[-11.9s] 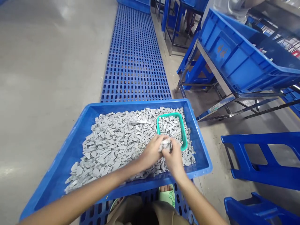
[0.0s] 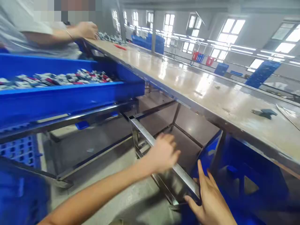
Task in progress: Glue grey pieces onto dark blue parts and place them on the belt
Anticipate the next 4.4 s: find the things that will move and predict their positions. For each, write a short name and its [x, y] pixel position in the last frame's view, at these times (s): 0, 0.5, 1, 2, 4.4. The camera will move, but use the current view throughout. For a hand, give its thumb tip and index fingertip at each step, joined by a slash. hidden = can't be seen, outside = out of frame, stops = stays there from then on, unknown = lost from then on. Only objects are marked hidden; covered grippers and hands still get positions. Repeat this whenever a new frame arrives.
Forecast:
large blue tray of grey pieces: [19, 197] [19, 197] [19, 197] outside outside
steel frame stand: [171, 156] [147, 160] [141, 192] [117, 220] hidden
left hand: [181, 158]/[176, 160] [133, 186]/[122, 202] outside outside [27, 194]/outside
right hand: [193, 194]/[194, 167] outside unknown

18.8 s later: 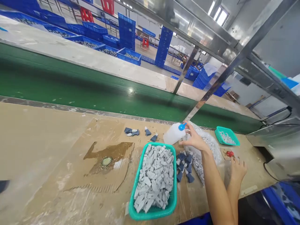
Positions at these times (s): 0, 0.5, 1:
white glue bottle with blue cap: [174, 133] [178, 133] [181, 130]
right hand: [182, 135]/[181, 129] [178, 136]/[178, 124] [188, 134]/[195, 121]

